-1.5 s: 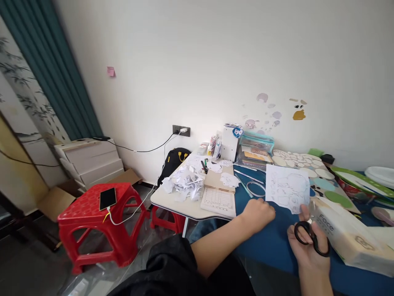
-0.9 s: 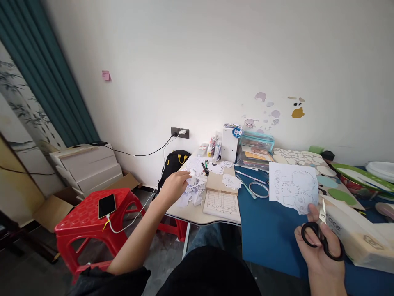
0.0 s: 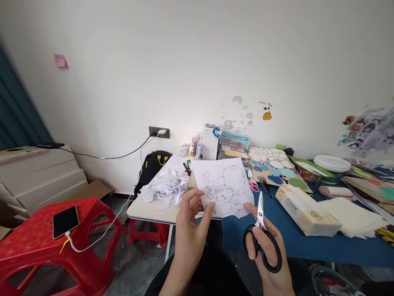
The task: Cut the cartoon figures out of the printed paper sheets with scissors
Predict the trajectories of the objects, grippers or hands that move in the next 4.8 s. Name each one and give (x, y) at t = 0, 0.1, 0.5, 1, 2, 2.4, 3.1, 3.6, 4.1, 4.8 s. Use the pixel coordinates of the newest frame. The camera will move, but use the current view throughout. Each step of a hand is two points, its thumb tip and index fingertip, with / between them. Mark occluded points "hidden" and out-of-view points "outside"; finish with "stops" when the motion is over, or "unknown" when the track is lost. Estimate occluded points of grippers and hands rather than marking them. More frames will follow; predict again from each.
black-handled scissors: (262, 235) (259, 238) (259, 238) (247, 239) (236, 248) (236, 248) (238, 250) (239, 252) (239, 251) (244, 259)
printed cartoon paper sheet: (223, 187) (222, 190) (226, 188) (227, 186) (210, 188) (209, 188) (210, 189) (215, 190) (215, 190) (228, 199)
left hand: (211, 203)/(203, 196) (207, 203)/(209, 195) (209, 200)/(213, 193) (224, 205)/(220, 194) (220, 206)/(209, 190) (219, 209)/(207, 194) (219, 213)/(209, 194) (220, 211)/(212, 194) (221, 215)/(215, 195) (219, 221)/(225, 196)
right hand: (251, 223)/(243, 207) (247, 226)/(241, 208) (245, 229)/(238, 207) (235, 226)/(235, 204) (220, 245)/(222, 241) (219, 244)/(221, 243) (226, 242)/(226, 250) (226, 249)/(218, 242) (227, 248)/(222, 252) (233, 258)/(222, 255)

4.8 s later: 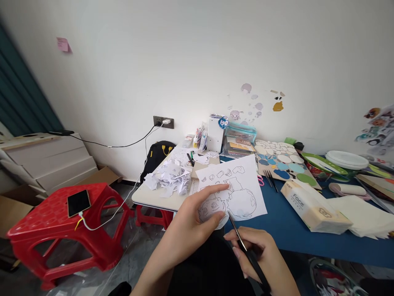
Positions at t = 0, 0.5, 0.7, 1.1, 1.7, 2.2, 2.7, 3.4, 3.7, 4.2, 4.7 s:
black-handled scissors: (245, 250) (246, 247) (246, 247) (245, 247) (247, 247) (245, 247) (247, 249) (248, 249) (246, 248) (251, 251) (258, 250)
printed cartoon paper sheet: (232, 190) (241, 192) (241, 194) (236, 191) (236, 194) (238, 196) (237, 193) (237, 195) (239, 198) (235, 197) (240, 200)
left hand: (222, 212)/(228, 187) (227, 211)/(238, 187) (228, 212)/(238, 188) (227, 207)/(237, 190) (231, 212)/(233, 194) (232, 213)/(233, 195) (231, 207)/(231, 193) (232, 210)/(233, 196) (230, 212)/(233, 197) (227, 208)/(234, 196) (231, 209)/(236, 196)
right hand: (234, 248)/(223, 244) (231, 247)/(224, 242) (232, 248)/(224, 243) (231, 246)/(222, 242) (230, 247)/(238, 257) (231, 250)/(231, 252) (231, 248)/(236, 252) (230, 248)/(238, 256) (232, 249)/(235, 256) (239, 264)/(234, 255) (243, 257)/(239, 254)

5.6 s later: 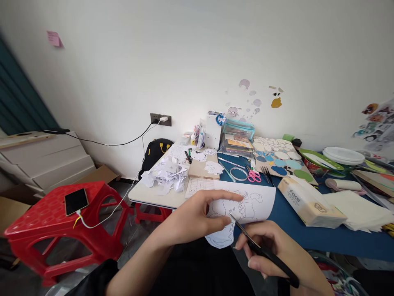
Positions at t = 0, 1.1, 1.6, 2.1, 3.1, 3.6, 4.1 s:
black-handled scissors: (257, 249) (259, 255) (258, 260) (258, 262) (265, 265) (261, 256) (259, 246)
printed cartoon paper sheet: (241, 206) (244, 208) (248, 211) (249, 210) (251, 205) (253, 209) (254, 210)
left hand: (232, 221)/(245, 200) (241, 227)/(249, 202) (237, 228)/(252, 203) (247, 227)/(252, 202) (242, 220)/(250, 199) (241, 220)/(250, 204) (236, 214)/(246, 204)
right hand: (246, 266)/(238, 256) (239, 266)/(244, 264) (241, 261)/(239, 250) (232, 266)/(243, 267) (237, 266)/(237, 262) (234, 259)/(233, 253) (245, 255)/(238, 252)

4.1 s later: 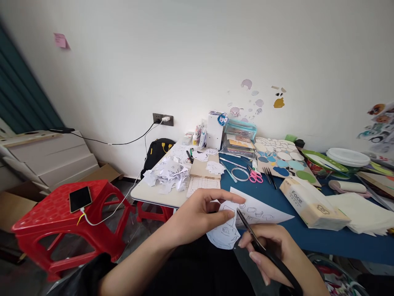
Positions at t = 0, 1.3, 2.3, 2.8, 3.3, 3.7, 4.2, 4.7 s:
black-handled scissors: (260, 247) (302, 236) (243, 209) (236, 225) (211, 217) (204, 214) (197, 209) (189, 188)
printed cartoon paper sheet: (255, 210) (254, 190) stops
cut-out cartoon figure: hidden (214, 222) (221, 196) (209, 200) (191, 196) (185, 196) (177, 193) (167, 176)
left hand: (237, 214)/(247, 204) (232, 208)/(246, 201) (217, 182)/(216, 185) (219, 196)/(217, 196) (199, 190)/(198, 192) (192, 189)/(193, 191) (183, 187)/(184, 188) (173, 172)/(175, 172)
right hand: (246, 255)/(239, 252) (278, 231)/(270, 224) (228, 202)/(234, 205) (220, 222)/(221, 223) (199, 217)/(201, 219) (192, 214)/(193, 216) (188, 210)/(189, 214) (181, 190)/(181, 191)

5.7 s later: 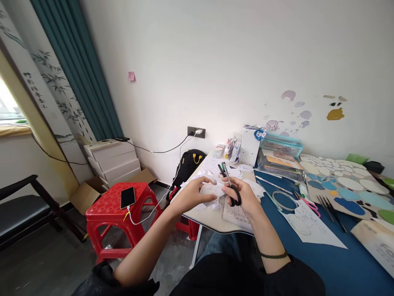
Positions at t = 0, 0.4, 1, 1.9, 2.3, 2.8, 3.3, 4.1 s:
black-handled scissors: (232, 188) (249, 202) (232, 222) (226, 209) (222, 199) stops
cut-out cartoon figure: (212, 189) (218, 194) (215, 199) (207, 193) (206, 189) stops
left hand: (218, 197)/(215, 188) (220, 190)/(219, 193) (220, 194)/(218, 199) (210, 191)/(208, 195) (208, 186)/(208, 189) stops
right hand: (220, 186)/(222, 181) (240, 195)/(235, 195) (216, 214)/(214, 214) (214, 208)/(213, 211) (215, 201)/(220, 205) (214, 196)/(219, 200) (215, 198)/(217, 203) (216, 199)/(218, 201)

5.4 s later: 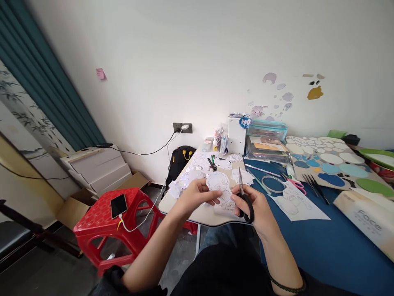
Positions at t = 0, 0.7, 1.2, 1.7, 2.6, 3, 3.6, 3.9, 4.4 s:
black-handled scissors: (244, 199) (240, 197) (211, 206) (206, 207) (210, 204) stops
cut-out cartoon figure: (221, 189) (213, 197) (188, 192) (185, 194) (186, 192) (183, 182) stops
left hand: (225, 193)/(222, 192) (217, 197)/(214, 190) (192, 186)/(189, 184) (189, 189)/(187, 187) (191, 188)/(189, 186) (188, 180)/(187, 178) (191, 182)/(188, 177) (192, 181)/(189, 176) (189, 178)/(188, 174)
right hand: (229, 195)/(232, 195) (226, 193)/(230, 194) (199, 207)/(202, 208) (192, 206)/(197, 208) (198, 203)/(200, 205) stops

